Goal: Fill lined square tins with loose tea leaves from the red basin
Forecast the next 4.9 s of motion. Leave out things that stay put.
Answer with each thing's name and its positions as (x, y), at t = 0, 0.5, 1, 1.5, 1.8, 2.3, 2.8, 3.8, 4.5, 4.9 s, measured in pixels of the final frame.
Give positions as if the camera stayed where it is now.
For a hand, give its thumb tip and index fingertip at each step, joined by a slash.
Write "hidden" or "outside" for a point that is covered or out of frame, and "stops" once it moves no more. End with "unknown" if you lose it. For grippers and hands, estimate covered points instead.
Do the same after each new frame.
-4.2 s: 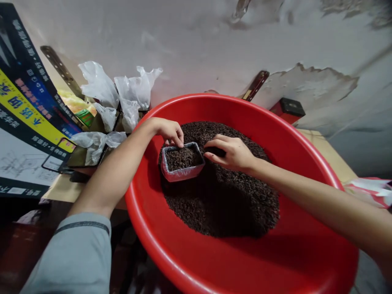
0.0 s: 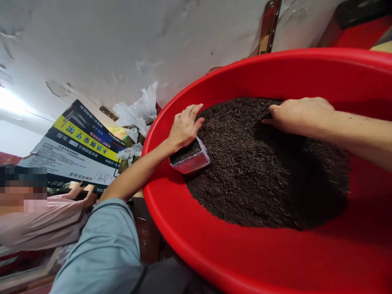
left hand: (203, 117)/(203, 107) (181, 109)/(187, 116) (187, 122)/(190, 130) (193, 135)/(191, 123) (182, 122)/(185, 117) (155, 114)/(164, 111) (167, 118)/(175, 117) (227, 133)/(220, 114) (228, 117)/(229, 107) (213, 119)/(223, 124)
right hand: (257, 121)/(273, 116) (203, 140)/(210, 137) (183, 171)/(169, 154) (249, 125)/(257, 109) (245, 119)/(258, 117) (170, 158)/(174, 153) (208, 161)/(189, 147) (208, 156)/(202, 143) (211, 150)/(196, 134) (202, 163)/(197, 162)

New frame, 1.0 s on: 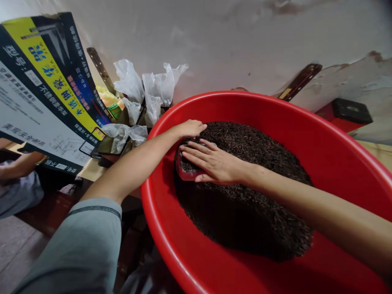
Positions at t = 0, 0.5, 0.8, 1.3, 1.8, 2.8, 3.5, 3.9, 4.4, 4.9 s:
left hand: (206, 126)/(201, 133) (223, 146)/(216, 130) (216, 127)/(212, 120) (185, 101)/(190, 102) (198, 113)/(201, 115) (274, 164)/(267, 140) (303, 155)/(280, 138) (304, 153)/(285, 157) (184, 139)/(184, 133) (191, 139)/(188, 158)
right hand: (194, 180)/(181, 154) (259, 154)/(265, 143) (261, 149)/(265, 151) (185, 161)/(184, 153) (225, 178)/(209, 156) (227, 173)/(226, 158) (244, 173)/(233, 148) (261, 195)/(242, 186) (258, 151)/(246, 144) (251, 137)/(253, 131)

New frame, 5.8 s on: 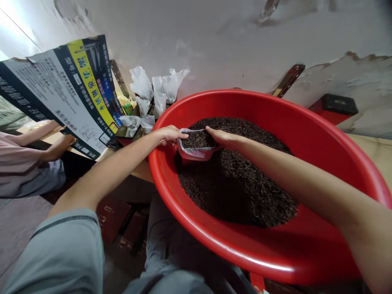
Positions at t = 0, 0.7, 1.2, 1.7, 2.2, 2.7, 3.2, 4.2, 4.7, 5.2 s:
red square tea tin: (197, 149) (188, 154) (188, 154) (188, 154) (188, 154) (188, 154) (188, 154) (185, 153) (195, 152) (281, 144)
clear plastic liner bag: (197, 147) (192, 139) (194, 128) (198, 131) (194, 128) (194, 129) (192, 134) (190, 124) (207, 124) (292, 100)
left hand: (189, 138)/(184, 139) (182, 133)/(182, 128) (172, 115)/(181, 105) (182, 130)/(181, 125) (167, 100)/(170, 97) (161, 127)/(164, 111) (187, 136)/(192, 136) (198, 151)/(182, 135) (204, 149)/(209, 120) (253, 117)/(250, 122)
right hand: (204, 127)/(200, 138) (200, 138)/(202, 136) (212, 116)/(220, 110) (186, 114)/(185, 111) (215, 122)/(209, 112) (225, 125)/(223, 101) (181, 147)/(178, 132) (188, 126)/(193, 127) (203, 123)/(195, 112) (279, 96)/(257, 79)

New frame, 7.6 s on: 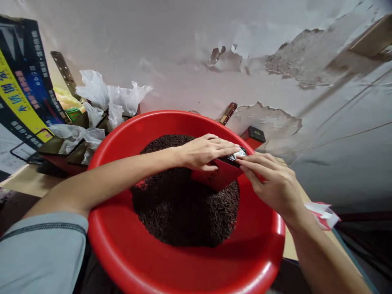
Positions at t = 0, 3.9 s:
left hand: (215, 167)/(241, 155) (158, 78)/(167, 62)
right hand: (242, 166)/(232, 164) (245, 160)/(244, 169)

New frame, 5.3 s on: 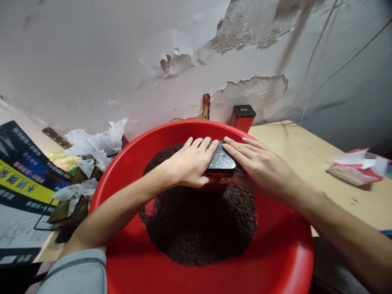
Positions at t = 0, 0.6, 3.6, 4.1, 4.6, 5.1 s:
red square tea tin: (217, 177) (209, 176) hidden (257, 134) stops
black square tin lid: (219, 157) (212, 156) hidden (256, 125) stops
left hand: (209, 176)/(217, 142) (213, 143)/(217, 124) (154, 177)/(155, 173) (164, 209)/(169, 180) (173, 190)/(179, 168) (171, 183)/(181, 162)
right hand: (222, 177)/(216, 147) (223, 162)/(217, 146) unknown

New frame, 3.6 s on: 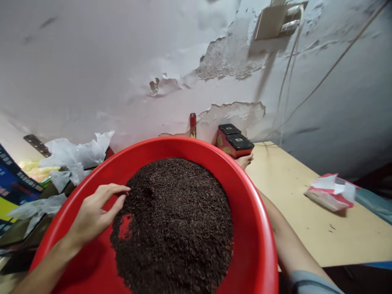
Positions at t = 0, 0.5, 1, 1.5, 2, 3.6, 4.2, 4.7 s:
red square tea tin: (37, 229) (37, 229) (37, 229) (37, 229) (34, 239) hidden (164, 193) (166, 191)
clear plastic liner bag: (49, 207) (49, 207) (49, 207) (49, 207) (49, 214) hidden (171, 159) (167, 160)
left hand: (124, 196)/(127, 192) (135, 232)/(147, 198) (152, 209)/(161, 184) (148, 202)/(162, 179) (52, 222)/(57, 204) unknown

